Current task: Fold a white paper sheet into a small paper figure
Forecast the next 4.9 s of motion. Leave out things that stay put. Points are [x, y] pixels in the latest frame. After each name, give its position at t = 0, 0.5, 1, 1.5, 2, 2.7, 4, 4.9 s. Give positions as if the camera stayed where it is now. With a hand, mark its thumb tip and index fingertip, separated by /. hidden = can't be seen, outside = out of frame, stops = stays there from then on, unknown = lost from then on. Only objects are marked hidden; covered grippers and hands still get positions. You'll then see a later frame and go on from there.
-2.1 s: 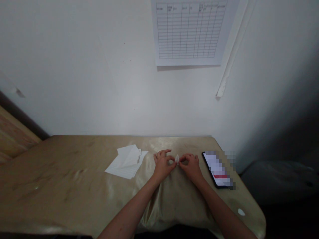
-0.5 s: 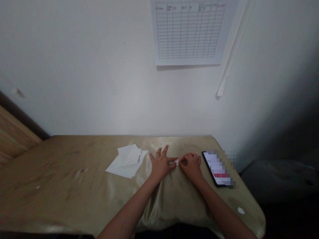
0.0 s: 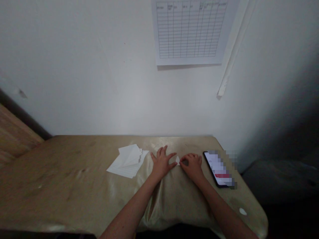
left hand: [175, 164]/[176, 154] [176, 165]/[178, 163] [176, 165]/[179, 157] [178, 164]/[178, 157] [177, 163]/[177, 156] [176, 164]/[176, 156] [175, 163]/[176, 161] [175, 165]/[176, 164]

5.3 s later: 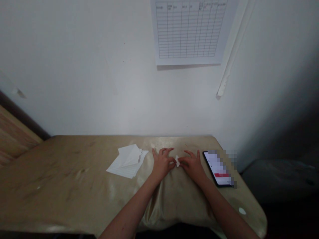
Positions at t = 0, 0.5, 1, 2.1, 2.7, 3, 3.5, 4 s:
small folded white paper: [177, 161] [177, 161] [177, 161] [177, 162] [177, 161] [175, 159] [175, 160] [182, 156]
left hand: [175, 165]/[176, 164] [174, 165]/[177, 164] [174, 165]/[177, 163] [174, 165]/[176, 164] [175, 165]/[176, 159] [175, 165]/[173, 154] [175, 163]/[175, 162] [173, 160]/[173, 154]
right hand: [182, 163]/[177, 162] [181, 163]/[176, 163] [182, 162]/[177, 163] [181, 163]/[178, 164] [181, 161]/[179, 160] [180, 162]/[177, 160] [179, 161]/[178, 160] [186, 159]/[184, 159]

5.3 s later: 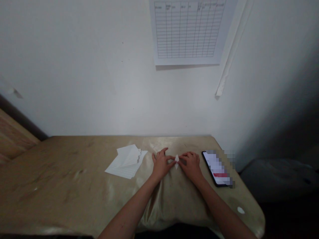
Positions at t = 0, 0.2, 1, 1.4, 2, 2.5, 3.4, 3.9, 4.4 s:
right hand: [179, 161]/[178, 159] [179, 162]/[178, 158] [179, 161]/[177, 156] [180, 162]/[177, 158] [181, 162]/[176, 162] stops

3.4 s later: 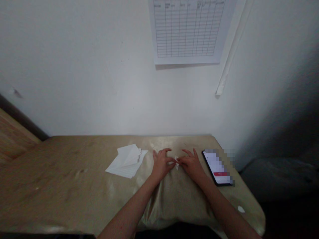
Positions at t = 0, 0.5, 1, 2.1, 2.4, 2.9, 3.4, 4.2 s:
right hand: [181, 163]/[176, 163] [180, 162]/[176, 162] [181, 161]/[177, 164] [180, 163]/[178, 164] [179, 162]/[177, 163] [179, 163]/[177, 158] [180, 162]/[178, 157] [181, 157]/[180, 154]

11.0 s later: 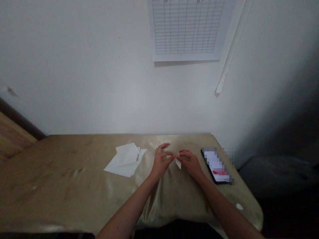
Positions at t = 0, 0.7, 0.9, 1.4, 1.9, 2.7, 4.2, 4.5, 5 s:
small folded white paper: [178, 162] [178, 161] [179, 161] [178, 162] [177, 162] [174, 157] [176, 159] stops

